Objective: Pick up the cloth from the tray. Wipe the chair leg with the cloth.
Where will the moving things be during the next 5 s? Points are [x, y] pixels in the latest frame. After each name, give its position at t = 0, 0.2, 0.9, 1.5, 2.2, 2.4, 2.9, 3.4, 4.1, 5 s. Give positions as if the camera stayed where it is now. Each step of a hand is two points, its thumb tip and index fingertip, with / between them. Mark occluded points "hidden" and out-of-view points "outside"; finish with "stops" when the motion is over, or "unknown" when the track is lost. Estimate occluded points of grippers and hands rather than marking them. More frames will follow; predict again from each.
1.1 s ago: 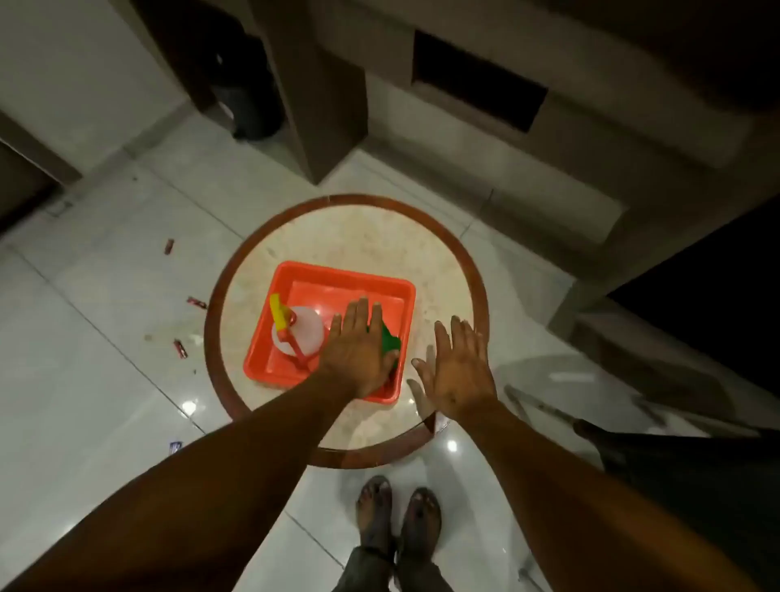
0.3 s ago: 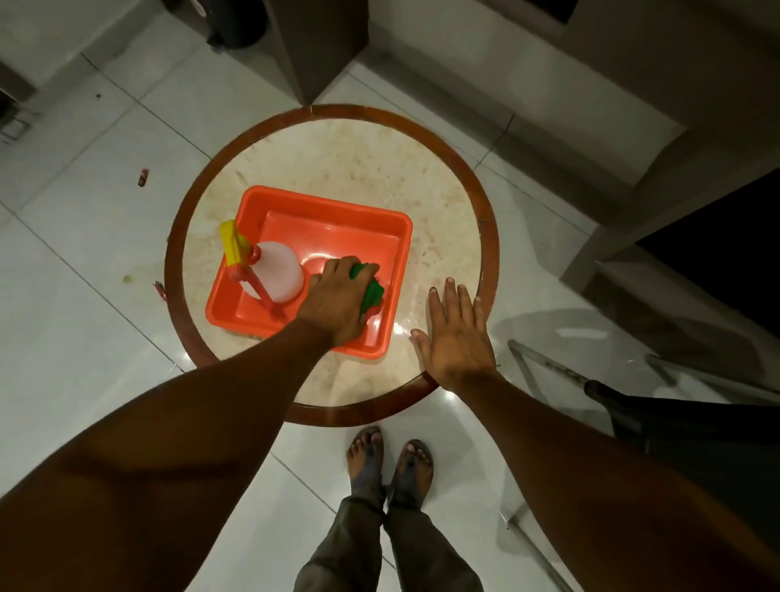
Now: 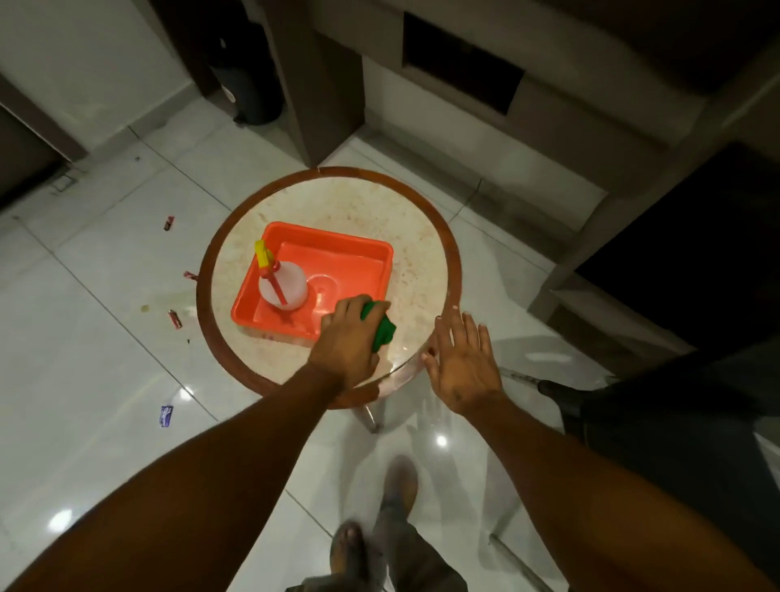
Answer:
green cloth: [380, 326] [422, 414] outside [494, 569] [523, 562] [541, 572] [539, 574] [531, 567] [552, 584] [542, 579]
left hand: [382, 357]/[384, 302] [423, 453]/[427, 382] outside [504, 582]/[496, 576] [522, 552]/[528, 563] [535, 564]/[532, 557] [532, 568]/[529, 558] [524, 563]/[525, 557] [545, 578]/[539, 568] [546, 575]/[533, 566]
right hand: [422, 353]/[440, 317] [466, 425]/[486, 382] outside/[630, 590] outside/[600, 548] stops

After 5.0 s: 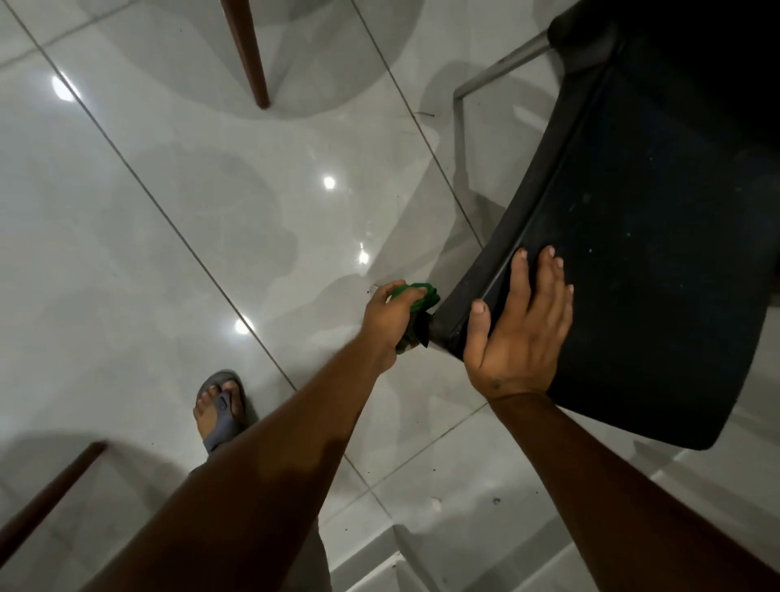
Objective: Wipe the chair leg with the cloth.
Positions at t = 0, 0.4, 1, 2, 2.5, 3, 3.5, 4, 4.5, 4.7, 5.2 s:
green cloth: [418, 303] [390, 284] [440, 130] [539, 44] [537, 48] [528, 45] [510, 56] [513, 57] [535, 49] [514, 56] [555, 29]
left hand: [426, 294]/[413, 290] [405, 258]/[402, 256] [457, 91]/[437, 104] outside/[561, 22] [543, 31]/[539, 41] [551, 11]/[550, 35] [514, 29]/[522, 60] [511, 32]/[524, 46] [532, 23]/[544, 32] [517, 35]/[524, 58] outside/[575, 1]
right hand: [485, 296]/[530, 256] [484, 291]/[525, 251] [558, 98]/[623, 57] [554, 111]/[622, 65] [549, 118]/[612, 75] [552, 121]/[619, 70] [555, 117]/[622, 67] [555, 124]/[621, 68] [559, 115]/[620, 68] [557, 118]/[620, 64] [553, 129]/[612, 65]

